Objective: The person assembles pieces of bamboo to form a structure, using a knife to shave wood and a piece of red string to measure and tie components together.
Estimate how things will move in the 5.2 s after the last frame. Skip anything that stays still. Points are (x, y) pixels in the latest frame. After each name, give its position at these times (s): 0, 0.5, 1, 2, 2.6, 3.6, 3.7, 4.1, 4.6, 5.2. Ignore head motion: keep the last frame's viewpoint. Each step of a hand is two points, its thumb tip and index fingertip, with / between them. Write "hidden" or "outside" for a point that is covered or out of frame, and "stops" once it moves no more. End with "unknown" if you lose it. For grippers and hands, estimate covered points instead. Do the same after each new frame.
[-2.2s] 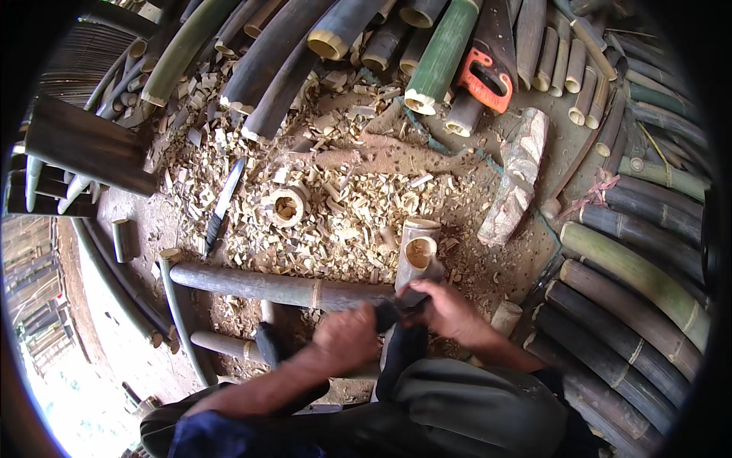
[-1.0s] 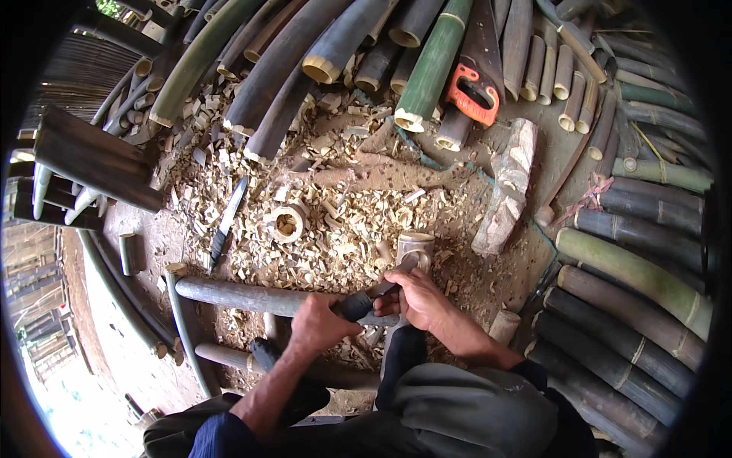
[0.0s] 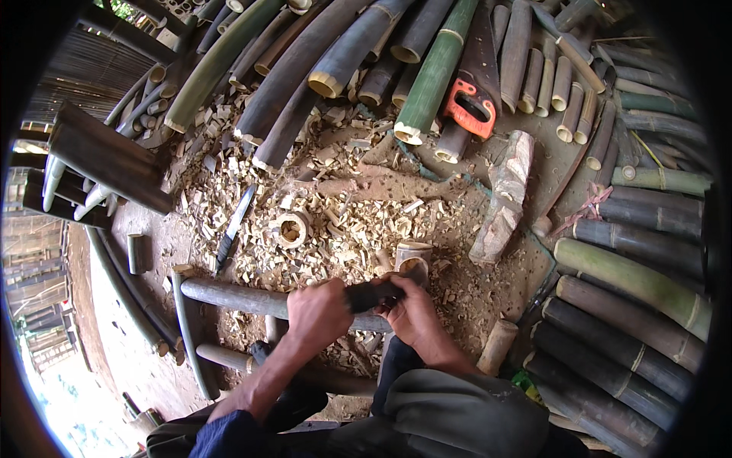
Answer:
curved carving knife with black-wrapped handle: (372, 294) (401, 277) (426, 254) (474, 204) (437, 268) (426, 295) (425, 331) (448, 326) (416, 324) (375, 284)
left hand: (348, 304)/(343, 299) (368, 277)/(366, 274) (387, 279)/(384, 276) (446, 262)/(440, 209) (464, 272)/(496, 232) (450, 327)/(490, 277) (431, 332)/(478, 300) (446, 334)/(479, 289) (422, 330)/(454, 304) (343, 282)/(343, 272)
right hand: (393, 278)/(384, 275) (406, 266)/(398, 260) (410, 267)/(396, 259) (440, 248)/(444, 243) (464, 262)/(470, 249) (443, 325)/(440, 305) (426, 336)/(424, 316) (433, 325)/(430, 306) (408, 320)/(406, 306) (393, 280)/(374, 281)

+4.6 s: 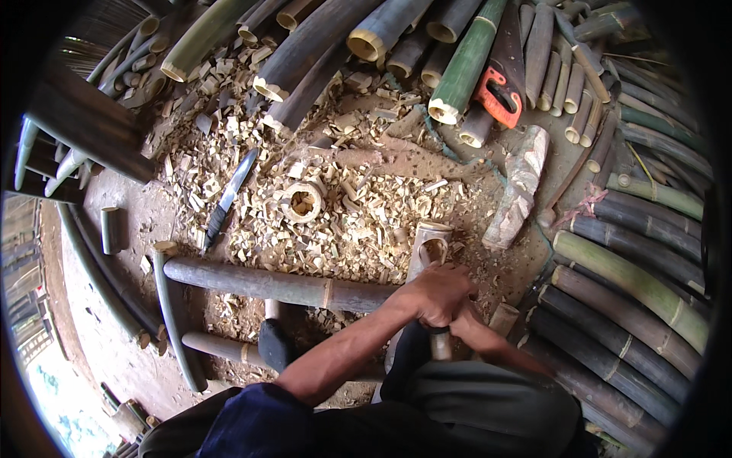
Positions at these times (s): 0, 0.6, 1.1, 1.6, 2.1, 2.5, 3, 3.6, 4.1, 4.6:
curved carving knife with black-wrapped handle: (433, 307) (401, 265) (421, 320) (393, 279) (437, 308) (389, 279) (392, 271) (426, 272) (449, 272) (497, 191)
left hand: (445, 314)/(475, 288) (369, 262)/(367, 251) (416, 343)/(398, 333) (364, 296)/(366, 278) (445, 339)/(414, 325) (367, 303)/(357, 284) (380, 284)/(375, 272) (412, 268)/(410, 266) (475, 310)/(516, 290) (473, 242)/(472, 189)
right hand: (423, 303)/(420, 288) (418, 262)/(398, 262) (427, 286)/(420, 299) (416, 272)/(399, 278) (434, 281)/(430, 300) (407, 258)/(395, 264) (414, 256)/(402, 257) (433, 251)/(420, 247) (456, 288)/(460, 275) (450, 220)/(455, 222)

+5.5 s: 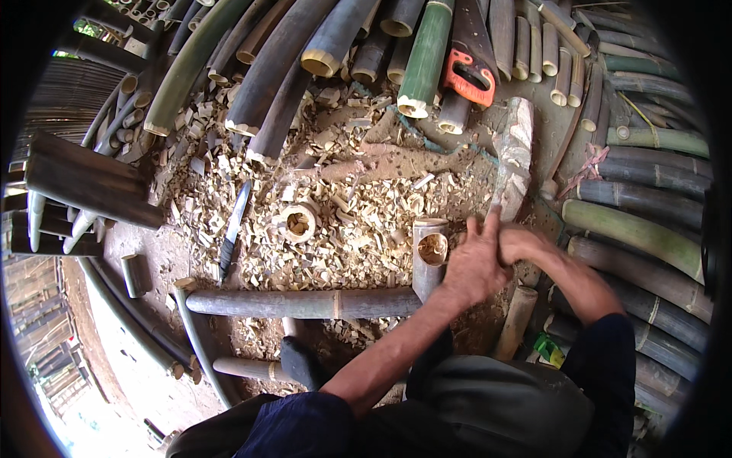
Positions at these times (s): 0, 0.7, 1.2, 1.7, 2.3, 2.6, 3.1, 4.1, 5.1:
curved carving knife with black-wrapped handle: (448, 248) (483, 291) (426, 314) (386, 254) (440, 317) (403, 276) (469, 294) (458, 269) (509, 302)
left hand: (493, 270)/(489, 206) (492, 299)/(501, 249) (406, 351)/(404, 309) (354, 285)/(352, 268) (440, 345)/(415, 328) (372, 292)/(364, 280) (453, 348)/(471, 323) (495, 286)/(502, 221) outside
right hand: (479, 255)/(474, 252) (471, 291)/(456, 272) (443, 294)/(431, 295) (407, 254)/(394, 265) (431, 286)/(432, 304) (413, 253)/(399, 257) (440, 320)/(434, 300) (477, 275)/(469, 262) (485, 284)/(493, 279)

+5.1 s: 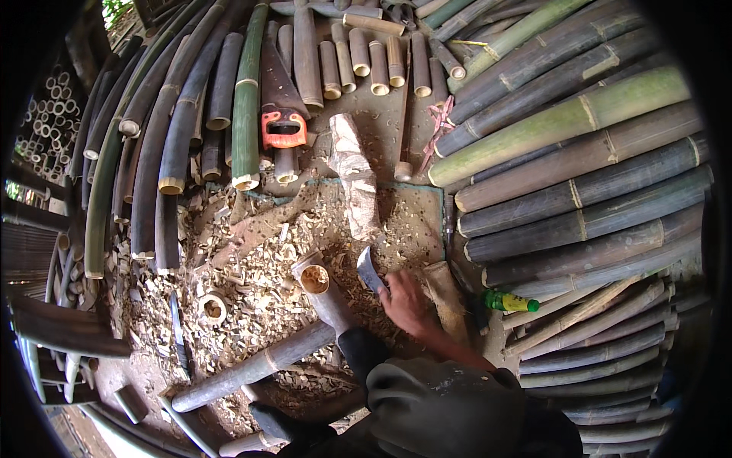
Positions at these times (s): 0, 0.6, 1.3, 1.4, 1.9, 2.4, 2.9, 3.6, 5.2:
curved carving knife with black-wrapped handle: (380, 286) (390, 300) stops
metal chisel: (450, 227) (449, 225) (370, 278) (365, 280) (364, 280) (351, 274) (324, 226) (338, 237) hidden
pale wooden club mallet: (447, 305) (447, 305) (450, 303) (454, 302) (483, 260) (408, 265) (394, 258) (391, 219) (222, 318)
left hand: outside (369, 280)/(365, 268) (403, 281)/(398, 267) (399, 282)/(391, 271) (393, 280)/(386, 271) (376, 272)/(368, 265) (358, 224)/(351, 227) (366, 239)/(359, 246) (263, 278)/(266, 261)
right hand: (392, 282)/(398, 274) (449, 250)/(452, 249) (446, 343)/(461, 316) (450, 343)/(459, 317) (471, 315)/(488, 268) (423, 322)/(441, 261) (415, 316)/(430, 253) (411, 272)/(422, 188) (288, 300)/(202, 309)

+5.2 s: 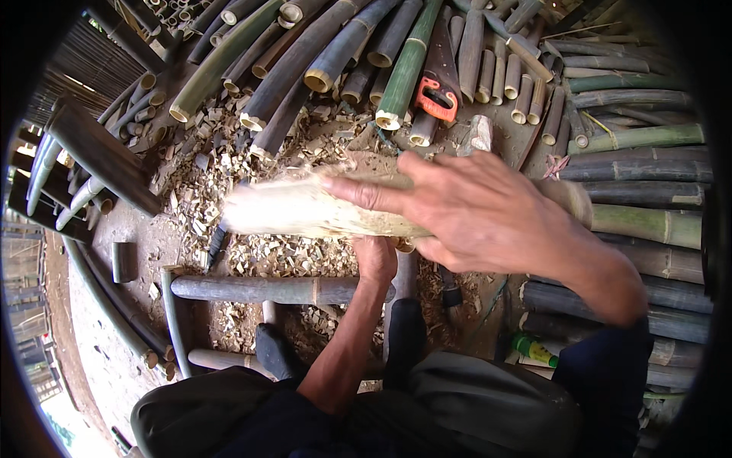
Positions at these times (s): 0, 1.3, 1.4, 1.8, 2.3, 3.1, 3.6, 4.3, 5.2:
metal chisel: hidden hidden hidden hidden hidden hidden hidden (385, 234) (328, 214)
pale wooden club mallet: (383, 206) (347, 218) (375, 228) (381, 229) (388, 219) (393, 193) (408, 214) (445, 212) (501, 259)
left hand: (372, 207)/(374, 196) (378, 223)/(378, 212) (372, 220)/(377, 207) (388, 221)/(391, 214) (419, 236)/(417, 218) (391, 197)/(394, 191) (421, 214)/(412, 199) (403, 224)/(402, 224) (357, 219)/(353, 207)
right hand: (426, 231)/(345, 190) (416, 240)/(344, 188) (427, 242)/(349, 207) (438, 238)/(365, 203) (453, 251)/(394, 186) (451, 247)/(410, 161) (456, 250)/(409, 188) (468, 270)/(466, 178) (474, 295)/(496, 278)

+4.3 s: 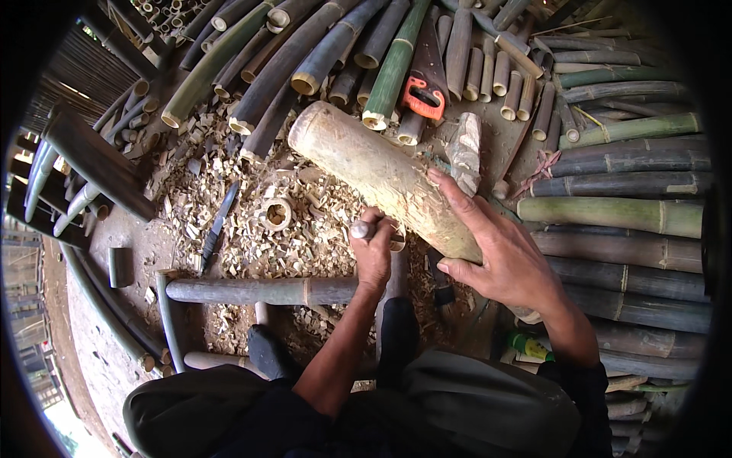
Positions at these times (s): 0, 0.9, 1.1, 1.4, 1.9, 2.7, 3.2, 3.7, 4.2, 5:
metal chisel: (366, 231) (314, 215) (335, 225) stops
pale wooden club mallet: (417, 204) (492, 255) (484, 268) (492, 259) (481, 295) stops
long grey-brown bamboo pole: (286, 60) (286, 60) (286, 60) outside outside (485, 76) (535, 92) (573, 195) (582, 247) (588, 247)
left hand: (389, 222)/(388, 223) (346, 220)/(342, 208) (339, 194)/(322, 166) (265, 130)/(232, 107) (304, 191)/(301, 194) (411, 312)/(386, 258) (408, 243)/(430, 196) (415, 253)/(427, 209) (520, 266)/(520, 180) (443, 270)/(457, 201)
right hand: (452, 264)/(443, 172) (467, 292)/(489, 274) (468, 300)/(488, 287) (474, 274)/(494, 258) (410, 179)/(411, 173) (450, 90)/(452, 80) (479, 138)/(483, 93) (551, 235)/(582, 115) (671, 285)/(677, 149) (637, 290)/(662, 180)

